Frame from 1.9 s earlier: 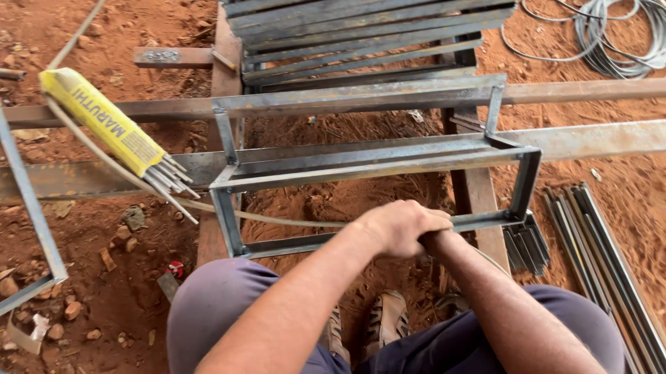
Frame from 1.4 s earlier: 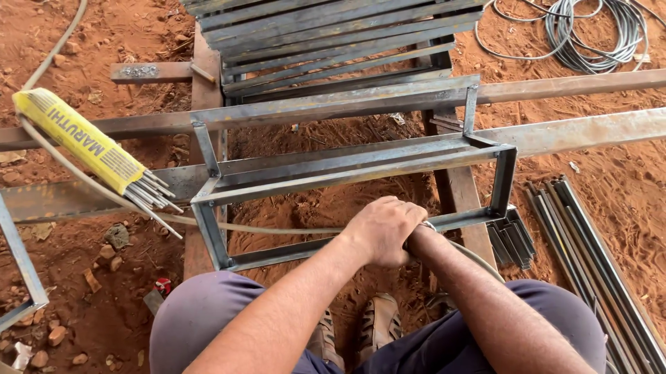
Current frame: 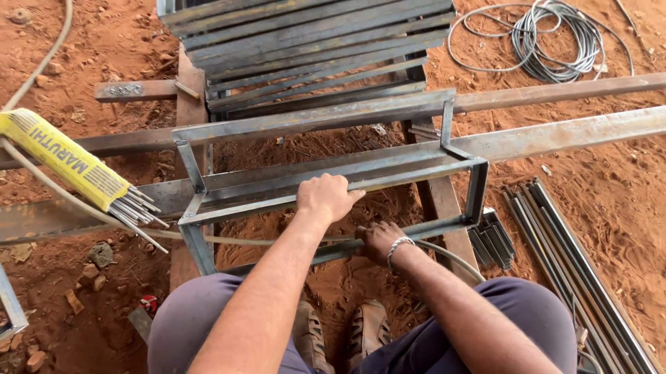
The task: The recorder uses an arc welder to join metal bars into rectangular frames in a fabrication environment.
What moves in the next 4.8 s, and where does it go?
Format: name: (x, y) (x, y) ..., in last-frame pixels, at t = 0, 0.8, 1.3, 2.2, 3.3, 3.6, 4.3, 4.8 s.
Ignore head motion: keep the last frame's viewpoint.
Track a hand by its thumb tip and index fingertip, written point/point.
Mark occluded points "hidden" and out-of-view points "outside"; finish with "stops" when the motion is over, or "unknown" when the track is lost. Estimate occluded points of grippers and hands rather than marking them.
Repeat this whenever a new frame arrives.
stepped welded steel frame: (333, 185) (394, 102) (389, 97) (391, 54) (341, 77) (496, 131) (487, 144) (506, 140)
left hand: (366, 195)/(337, 204) (331, 126)/(330, 143) (315, 128)/(332, 149) (207, 53)/(189, 43) (233, 128)/(222, 140) (339, 167)/(332, 153) (358, 160)/(345, 175) (382, 160)/(374, 172)
right hand: (356, 252)/(361, 243) (469, 145)/(486, 139) (449, 136)/(426, 151) (452, 140)/(429, 152) (442, 91)/(439, 91) (496, 90)/(496, 84) (545, 90)/(547, 75) (546, 85)/(561, 66)

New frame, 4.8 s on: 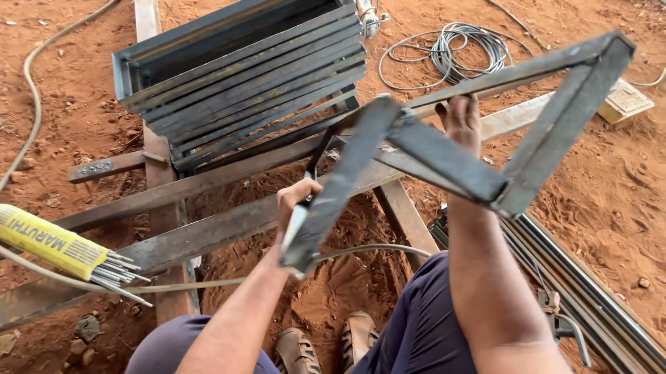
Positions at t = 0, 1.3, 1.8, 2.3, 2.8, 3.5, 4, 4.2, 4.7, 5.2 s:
stepped welded steel frame: (432, 151) (421, 96) (407, 99) (428, 100) (441, 93) stops
welding electrode holder: (557, 324) (551, 328) (543, 352) (657, 351) outside (654, 271) (635, 262) (629, 266) (620, 260) (614, 258)
left hand: (331, 190)/(327, 202) (338, 148)/(329, 158) (331, 155)/(322, 165) (334, 154)/(327, 160) (342, 144)/(335, 152) (349, 137)/(335, 156) (348, 144)/(339, 149) stops
right hand: (453, 100)/(463, 82) (560, 323)/(550, 338) (561, 348)/(568, 366) outside/(650, 355) outside outside (542, 362)/outside (540, 368)/outside (536, 369)/outside (531, 368)/outside

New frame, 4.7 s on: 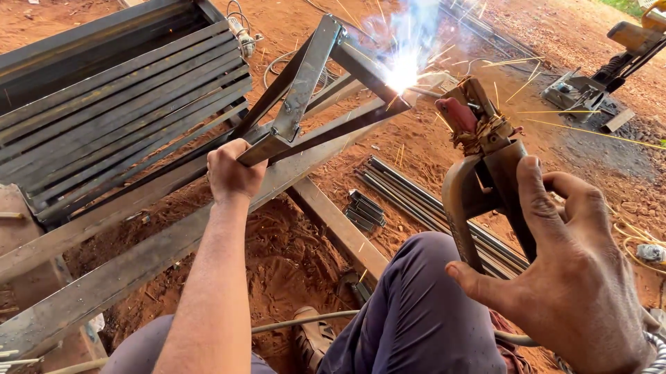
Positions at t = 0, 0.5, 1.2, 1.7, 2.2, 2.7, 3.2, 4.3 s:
welding electrode holder: (491, 168) (488, 169) (486, 171) (481, 169) (467, 117) (445, 123) (437, 123) (441, 128)
right hand: (461, 279)/(537, 164) (458, 281)/(535, 166) (455, 282)/(531, 164) (457, 277)/(527, 157) (409, 214)/(492, 123) (394, 216)/(464, 126) (388, 215)/(457, 126) (395, 221)/(456, 127)

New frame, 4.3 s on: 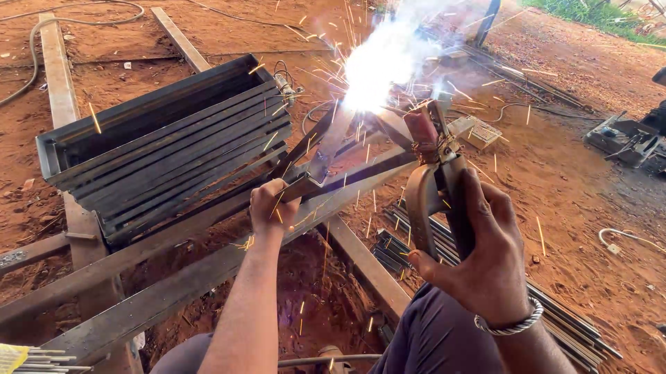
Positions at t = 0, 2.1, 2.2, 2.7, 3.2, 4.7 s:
stepped welded steel frame: (359, 140) (366, 131) (367, 125) (401, 150) (391, 157) (289, 162)
welding electrode holder: (441, 177) (505, 373) stops
left hand: (299, 187)/(290, 192) (298, 181)/(293, 180) (295, 181)/(292, 185) (317, 177)/(317, 186) (450, 205)/(443, 189) (237, 162)/(247, 183)

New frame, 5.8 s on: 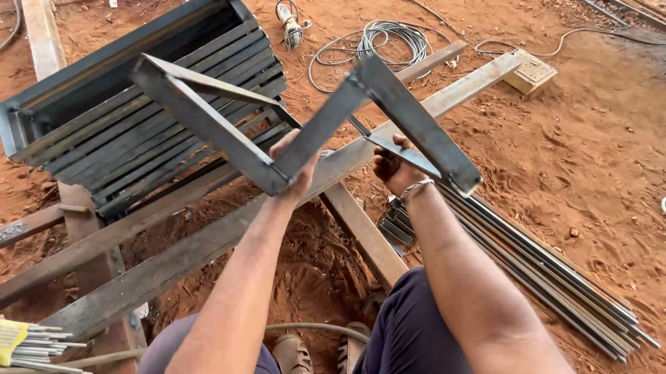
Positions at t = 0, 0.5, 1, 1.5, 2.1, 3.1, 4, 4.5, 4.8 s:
stepped welded steel frame: (317, 130) (339, 122) (344, 93) (354, 67) (339, 71) (363, 73) stops
welding electrode holder: hidden hidden hidden (525, 367) (525, 366) (495, 128) (487, 118) (482, 118) (479, 118)
left hand: (320, 140)/(313, 152) (329, 142)/(325, 152) (354, 117)/(347, 120) (358, 104)/(348, 114) (355, 110)/(341, 117) (363, 107)/(351, 109) (364, 106)/(356, 108) (363, 111)/(351, 108) (364, 111)/(351, 103)
right hand: (397, 135)/(384, 146) (413, 131)/(404, 137) (442, 135)/(419, 138) (537, 324)/(548, 336) (543, 354)/(538, 353) (442, 201)/(525, 126) (435, 197)/(500, 110) (432, 203)/(497, 111) (432, 202)/(500, 113)

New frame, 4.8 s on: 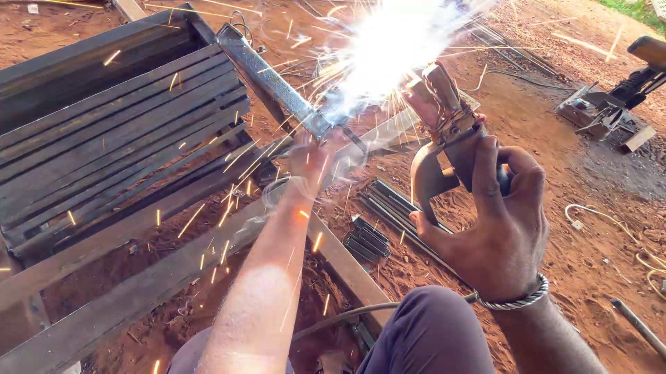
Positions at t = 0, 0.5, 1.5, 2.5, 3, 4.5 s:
stepped welded steel frame: (338, 99) (340, 100) (352, 96) (352, 91) (352, 88) (357, 84)
welding electrode holder: (451, 142) (452, 141) (508, 145) (389, 172) (388, 167) (395, 172)
left hand: (338, 134)/(325, 126) (339, 129)/(322, 125) (343, 129)/(332, 127) (338, 127)/(332, 135) (339, 127)/(332, 132) (319, 157)/(314, 150)
right hand: (423, 218)/(489, 136) (426, 215)/(492, 133) (448, 189)/(526, 146) (375, 236)/(417, 156) (377, 231)/(417, 154) (381, 237)/(417, 148)

